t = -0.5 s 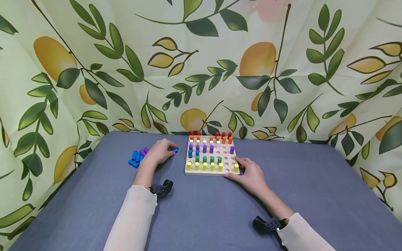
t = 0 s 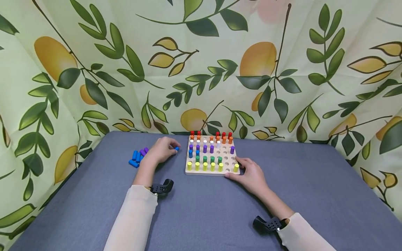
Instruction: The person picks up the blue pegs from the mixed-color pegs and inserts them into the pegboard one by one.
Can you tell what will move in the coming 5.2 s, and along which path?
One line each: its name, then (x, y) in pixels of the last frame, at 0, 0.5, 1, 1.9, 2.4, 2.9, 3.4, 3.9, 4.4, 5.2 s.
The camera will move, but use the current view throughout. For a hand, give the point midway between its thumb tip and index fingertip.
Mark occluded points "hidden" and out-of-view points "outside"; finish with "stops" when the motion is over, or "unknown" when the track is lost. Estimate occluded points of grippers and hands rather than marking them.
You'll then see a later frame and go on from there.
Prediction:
blue peg: (177, 149) (179, 144) (183, 141) (199, 141) (204, 146) (204, 150) (205, 150) (205, 151) stops
left hand: (180, 150) (182, 146) (186, 143) (204, 143) (207, 146) (209, 150) (210, 151) (209, 151) stops

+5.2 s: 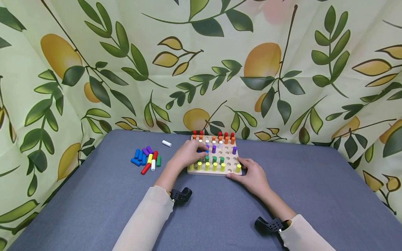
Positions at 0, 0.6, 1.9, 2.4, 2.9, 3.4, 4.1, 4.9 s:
blue peg: (137, 153) (137, 153) (137, 153) (137, 153) (138, 154) (141, 149) (152, 142) (181, 139)
left hand: (211, 154) (205, 149) (153, 140) (140, 147) (139, 150) (142, 149) (154, 142) (185, 141)

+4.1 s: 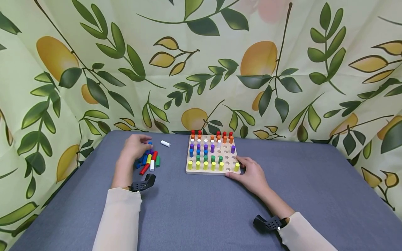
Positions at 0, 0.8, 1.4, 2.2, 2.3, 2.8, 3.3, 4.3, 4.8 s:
blue peg: (150, 142) (179, 139) (196, 141) (212, 147) (212, 147) (212, 150) stops
left hand: (152, 143) (183, 141) (201, 143) (217, 147) (217, 148) (217, 150) stops

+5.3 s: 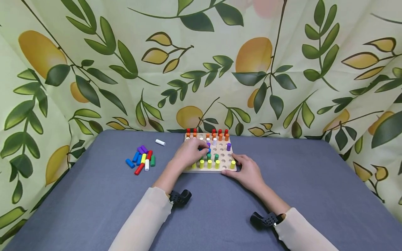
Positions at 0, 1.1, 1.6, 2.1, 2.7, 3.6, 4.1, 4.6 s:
blue peg: (130, 163) hidden (125, 162) (127, 159) (131, 154) (176, 137) (199, 137) (213, 143)
left hand: (211, 150) (138, 149) (127, 157) (128, 161) (134, 155) (180, 138) (204, 139) (218, 143)

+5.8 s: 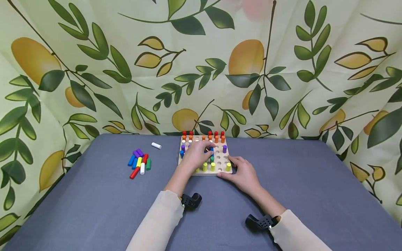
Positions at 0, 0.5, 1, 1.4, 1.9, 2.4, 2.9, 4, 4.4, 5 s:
left hand: (217, 150) (216, 151) (216, 151) (216, 152) (216, 153) (211, 150) (194, 140) (139, 148) (132, 158) (134, 161)

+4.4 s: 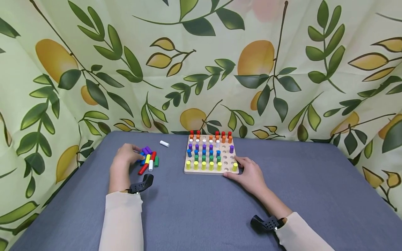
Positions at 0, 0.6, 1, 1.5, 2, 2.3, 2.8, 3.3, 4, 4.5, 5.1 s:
blue peg: (139, 156) (143, 154) (145, 150) (165, 139) (186, 136) (195, 136) (204, 139) (212, 144) (225, 145) (225, 148) (225, 150)
left hand: (141, 155) (143, 158) (147, 153) (167, 140) (189, 138) (199, 138) (210, 140) (218, 146) (230, 145) (230, 148) (230, 152)

